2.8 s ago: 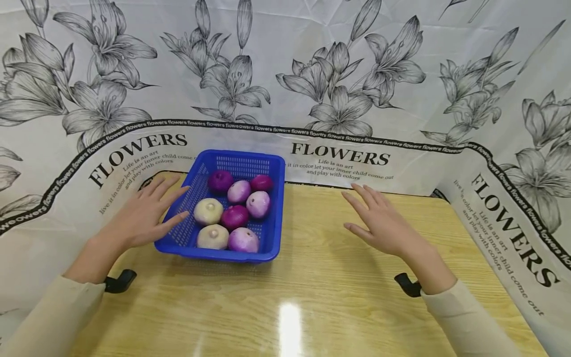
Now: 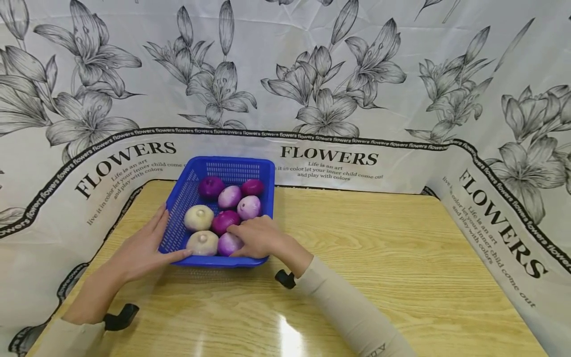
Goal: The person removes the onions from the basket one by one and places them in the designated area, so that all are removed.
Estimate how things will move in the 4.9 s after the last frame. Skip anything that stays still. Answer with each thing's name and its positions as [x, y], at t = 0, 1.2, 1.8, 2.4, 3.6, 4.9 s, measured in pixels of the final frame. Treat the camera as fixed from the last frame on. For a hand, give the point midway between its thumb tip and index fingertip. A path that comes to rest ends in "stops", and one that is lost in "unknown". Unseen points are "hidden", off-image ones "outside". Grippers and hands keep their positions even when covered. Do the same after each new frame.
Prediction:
light purple streaked onion: [232, 246] [245, 218] [264, 207] [284, 203] [297, 194] [295, 194]
right hand: [240, 246] [250, 221] [269, 209] [289, 203] [304, 192] [305, 192]

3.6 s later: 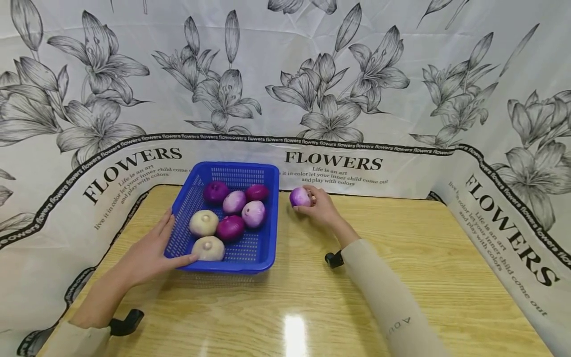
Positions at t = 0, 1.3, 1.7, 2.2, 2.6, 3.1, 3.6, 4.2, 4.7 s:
right hand: [308, 196] [310, 196] [315, 199] [313, 203] [300, 209] [279, 214] [255, 223] [232, 241] [222, 244]

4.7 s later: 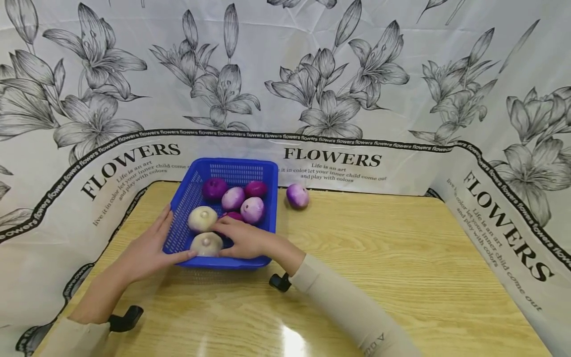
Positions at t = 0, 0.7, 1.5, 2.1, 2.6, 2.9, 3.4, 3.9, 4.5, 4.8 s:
white onion: [206, 246] [206, 246] [210, 243] [231, 221] [255, 212] [267, 209] [290, 205] [310, 201] [322, 198] [324, 199]
right hand: [221, 241] [214, 243] [216, 242] [236, 220] [260, 212] [272, 208] [294, 204] [315, 200] [329, 197] [332, 196]

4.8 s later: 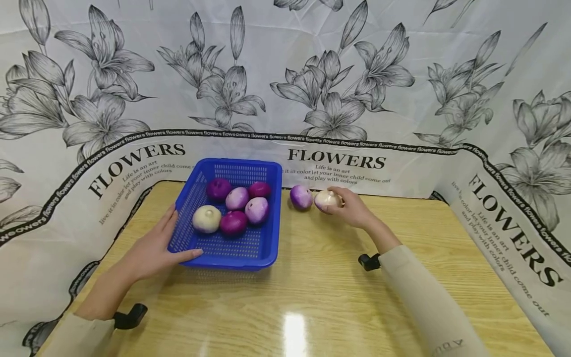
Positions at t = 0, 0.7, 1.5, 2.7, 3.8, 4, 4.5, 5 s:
right hand: [335, 198] [335, 194] [335, 195] [337, 198] [319, 208] [309, 213] [279, 216] [250, 220]

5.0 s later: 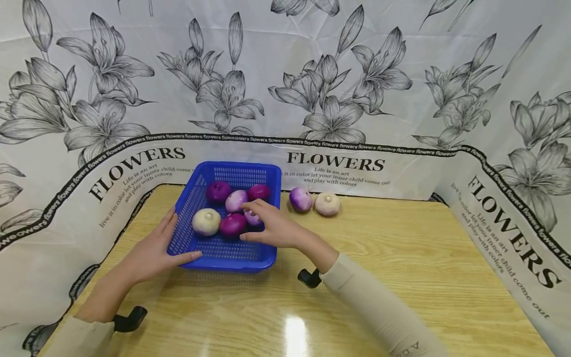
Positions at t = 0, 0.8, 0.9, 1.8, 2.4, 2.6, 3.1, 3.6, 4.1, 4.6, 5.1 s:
dark magenta onion: [233, 225] [233, 225] [232, 225] [232, 237] [231, 238] [228, 230] [240, 222] [261, 214] [284, 213] [304, 214] [324, 209]
right hand: [249, 222] [238, 225] [239, 227] [237, 237] [237, 237] [236, 230] [246, 221] [268, 213] [289, 213] [311, 214] [329, 210]

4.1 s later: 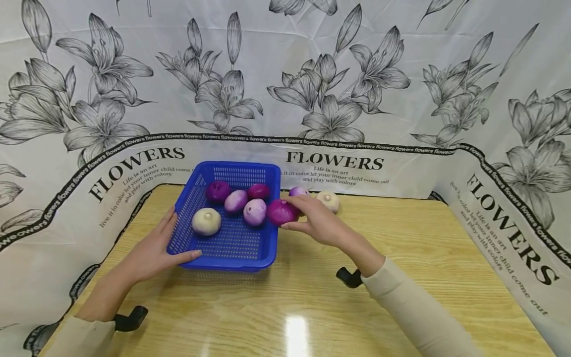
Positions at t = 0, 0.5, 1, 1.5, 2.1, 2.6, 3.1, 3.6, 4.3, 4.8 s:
dark magenta onion: [283, 212] [303, 214] [322, 208] [339, 205] [357, 202] stops
right hand: [288, 212] [310, 213] [328, 209] [346, 205] [363, 200] [365, 200] [361, 200] [363, 199] [368, 200] [354, 205]

